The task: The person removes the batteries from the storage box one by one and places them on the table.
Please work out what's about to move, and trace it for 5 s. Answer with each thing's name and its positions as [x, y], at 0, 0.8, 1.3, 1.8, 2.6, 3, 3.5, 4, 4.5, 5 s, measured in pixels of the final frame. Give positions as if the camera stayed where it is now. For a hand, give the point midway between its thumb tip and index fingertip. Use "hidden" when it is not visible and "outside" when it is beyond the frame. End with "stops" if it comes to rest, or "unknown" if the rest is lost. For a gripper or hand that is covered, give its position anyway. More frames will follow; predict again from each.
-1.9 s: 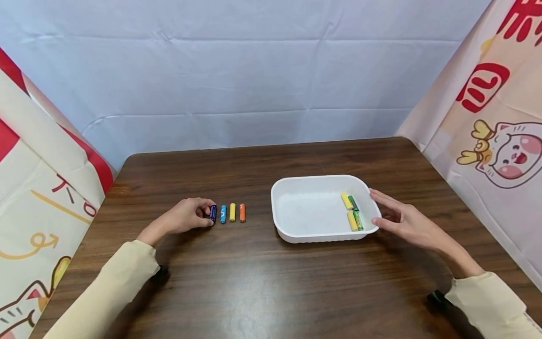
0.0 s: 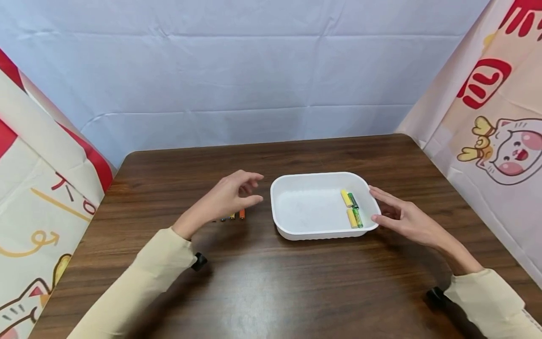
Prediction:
yellow battery: [351, 218] [351, 218] [351, 218] [352, 217] [352, 215] [349, 210] [332, 197] [266, 187] [216, 195] [203, 206]
left hand: [268, 189] [349, 200] [359, 219] [359, 222] [357, 222] [353, 219] [337, 205] [274, 192] [222, 198] [209, 209]

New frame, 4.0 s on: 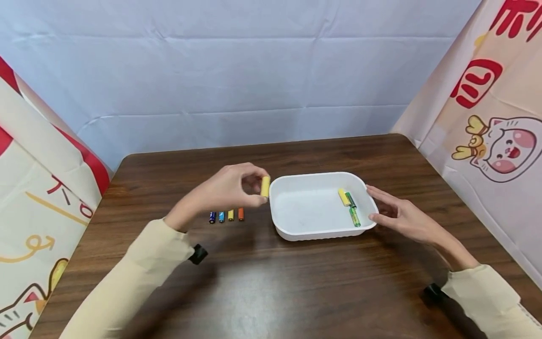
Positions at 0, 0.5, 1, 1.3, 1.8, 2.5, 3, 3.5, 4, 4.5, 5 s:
yellow battery: [265, 186] [215, 195] [202, 208] [202, 212] stops
left hand: [273, 192] [221, 199] [208, 210] [209, 213] [210, 214] [211, 213] [215, 201] [257, 190] [312, 180] [349, 179] [351, 189]

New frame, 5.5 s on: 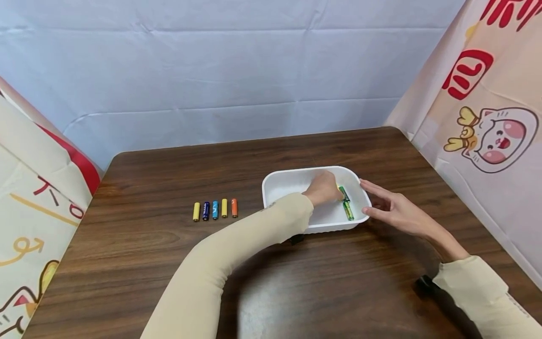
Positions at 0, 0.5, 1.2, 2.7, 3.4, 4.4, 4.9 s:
yellow battery: [339, 192] [340, 192] [339, 186] [207, 185] [182, 213] [185, 215] [186, 216]
left hand: [344, 196] [344, 198] [343, 195] [215, 191] [190, 216] [193, 216] [194, 217]

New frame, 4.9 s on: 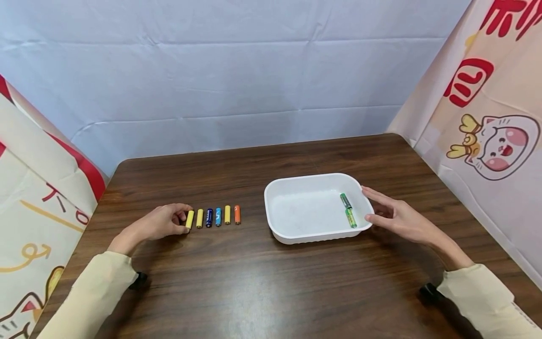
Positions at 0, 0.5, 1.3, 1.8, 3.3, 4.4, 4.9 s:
left hand: [198, 220] [195, 214] [252, 191] [309, 200] [355, 223] [358, 220] [357, 218]

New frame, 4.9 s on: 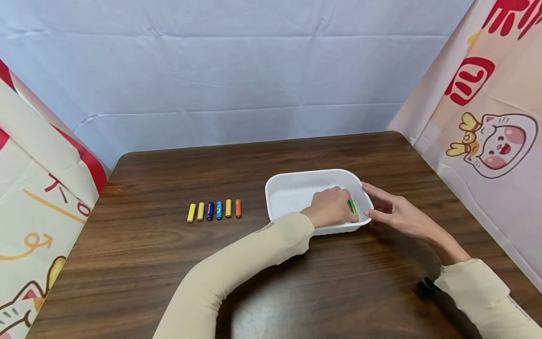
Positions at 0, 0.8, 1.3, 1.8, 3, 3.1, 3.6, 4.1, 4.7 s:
light green battery: [352, 207] [321, 173] [261, 164] [195, 185] [181, 211] stops
left hand: [356, 214] [327, 179] [267, 170] [204, 192] [188, 211] [188, 212] [189, 212] [194, 191] [248, 175]

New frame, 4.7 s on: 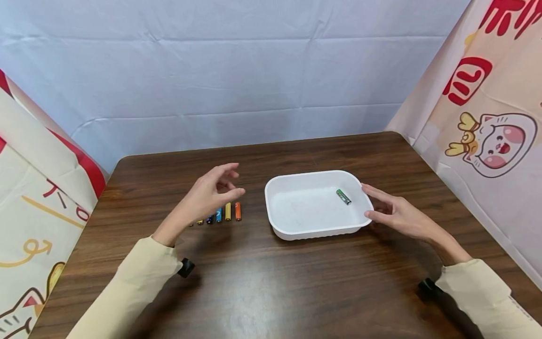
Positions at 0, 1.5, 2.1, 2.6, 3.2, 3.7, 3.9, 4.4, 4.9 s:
dark green battery: [343, 197] [343, 197] [345, 194] [346, 196] [346, 196] [346, 187] [347, 184] [316, 171] [239, 174]
left hand: [248, 177] [350, 188] [351, 202] [353, 205] [350, 204] [352, 197] [351, 195] [324, 177] [248, 180]

